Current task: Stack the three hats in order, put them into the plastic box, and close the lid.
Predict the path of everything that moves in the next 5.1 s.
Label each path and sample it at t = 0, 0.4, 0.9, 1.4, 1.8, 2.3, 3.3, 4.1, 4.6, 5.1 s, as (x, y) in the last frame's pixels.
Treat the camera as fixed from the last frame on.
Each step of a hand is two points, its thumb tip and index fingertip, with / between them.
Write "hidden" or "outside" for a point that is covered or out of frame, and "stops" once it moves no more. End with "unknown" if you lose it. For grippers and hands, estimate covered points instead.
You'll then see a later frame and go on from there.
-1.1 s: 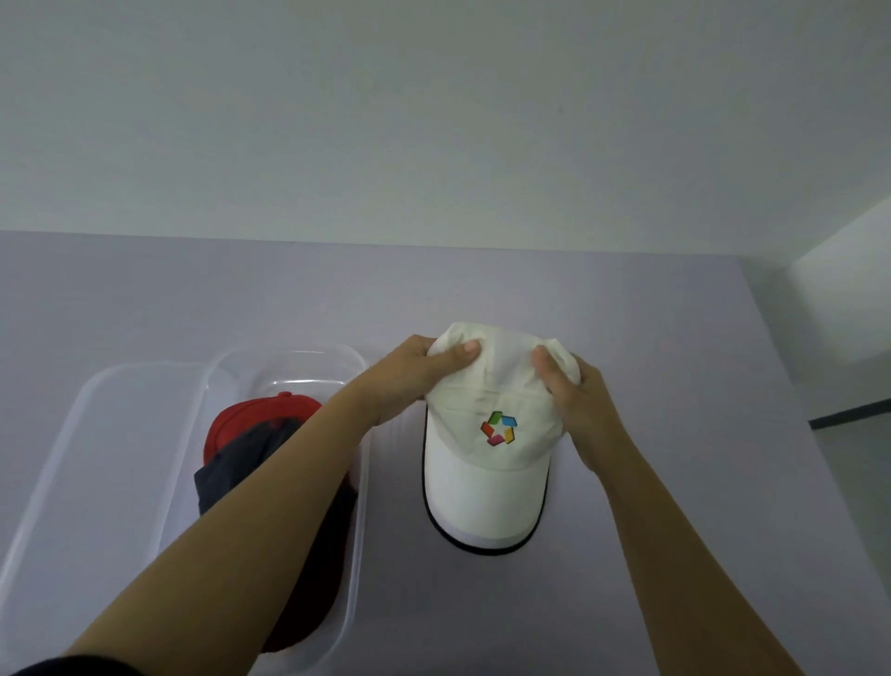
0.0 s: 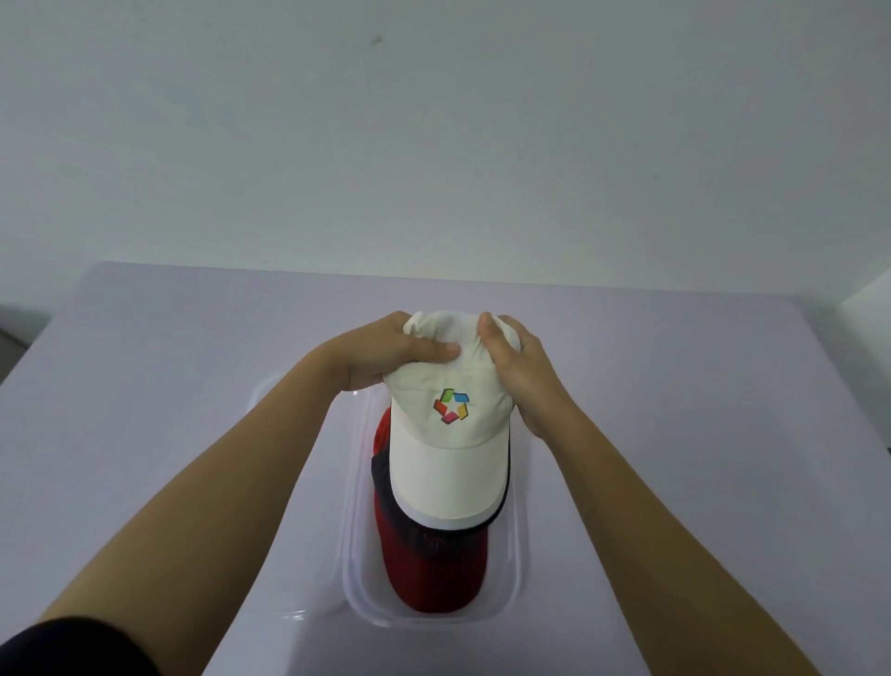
white cap with colorful star logo: (450, 415) (385, 324) (422, 295) (435, 386) (439, 388) (439, 385) (439, 387) (430, 388) stops
stacked navy and red caps: (434, 546) (434, 546) (425, 488) (427, 492) (436, 493) (436, 493) (436, 493) (433, 498) stops
clear plastic lid: (303, 509) (303, 509) (303, 509) (303, 509) (303, 509) (303, 509) (303, 509) (303, 509) (303, 509) (257, 463)
left hand: (456, 353)/(462, 354) (378, 268)/(383, 269) (404, 251)/(404, 263) (434, 373)/(428, 388) (439, 366)/(439, 377) (409, 367)/(398, 367) (397, 372)/(402, 375) (401, 461)/(389, 459) (266, 488)/(218, 497) (207, 460)/(171, 449)
right hand: (480, 308)/(471, 333) (430, 430)/(459, 385) (432, 498)/(438, 407) (435, 476)/(443, 397) (465, 376)/(468, 372) (468, 369)/(479, 373) (482, 378)/(475, 381) (455, 472)/(473, 442) (495, 488)/(524, 460) (495, 510)/(534, 472)

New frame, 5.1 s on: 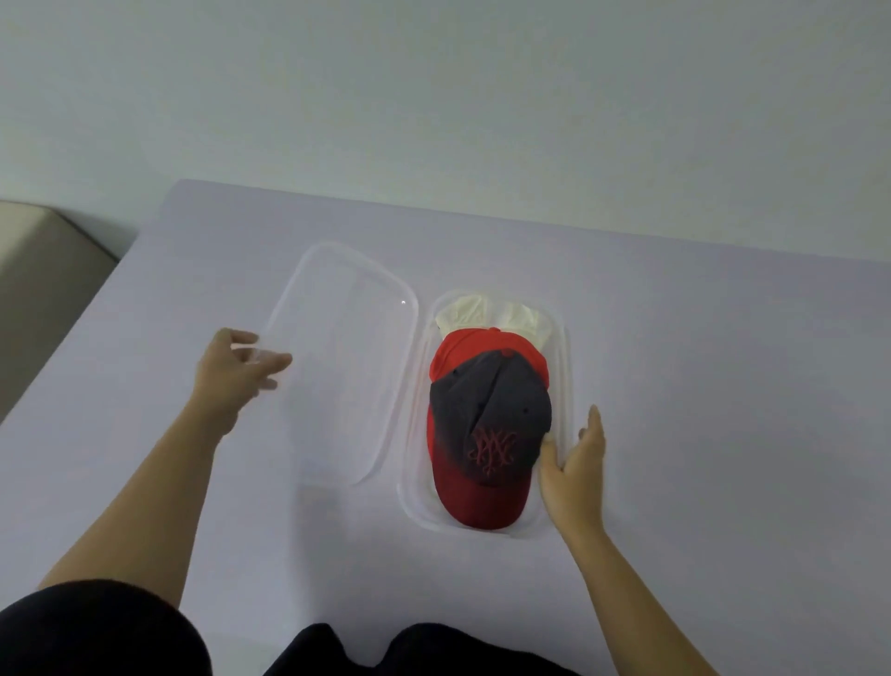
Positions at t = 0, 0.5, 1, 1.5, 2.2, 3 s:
white cap with colorful star logo: (493, 318) (493, 318) (493, 318) (493, 318) (516, 273) (547, 199)
stacked navy and red caps: (489, 422) (489, 422) (489, 422) (489, 422) (504, 375) (538, 282)
clear plastic box: (486, 418) (486, 418) (486, 418) (486, 418) (503, 374) (537, 282)
clear plastic lid: (334, 362) (492, 358) (487, 413) (486, 409) (504, 365) (538, 274)
left hand: (289, 357)/(257, 344) (430, 337)/(406, 306) (442, 384)/(425, 351) (441, 388)/(431, 353) (457, 337)/(425, 315) (496, 247)/(498, 259)
right hand: (548, 437)/(591, 408) (557, 350)/(583, 328) (542, 410)/(570, 387) (540, 411)/(574, 381) (563, 365)/(592, 345) (589, 266)/(610, 256)

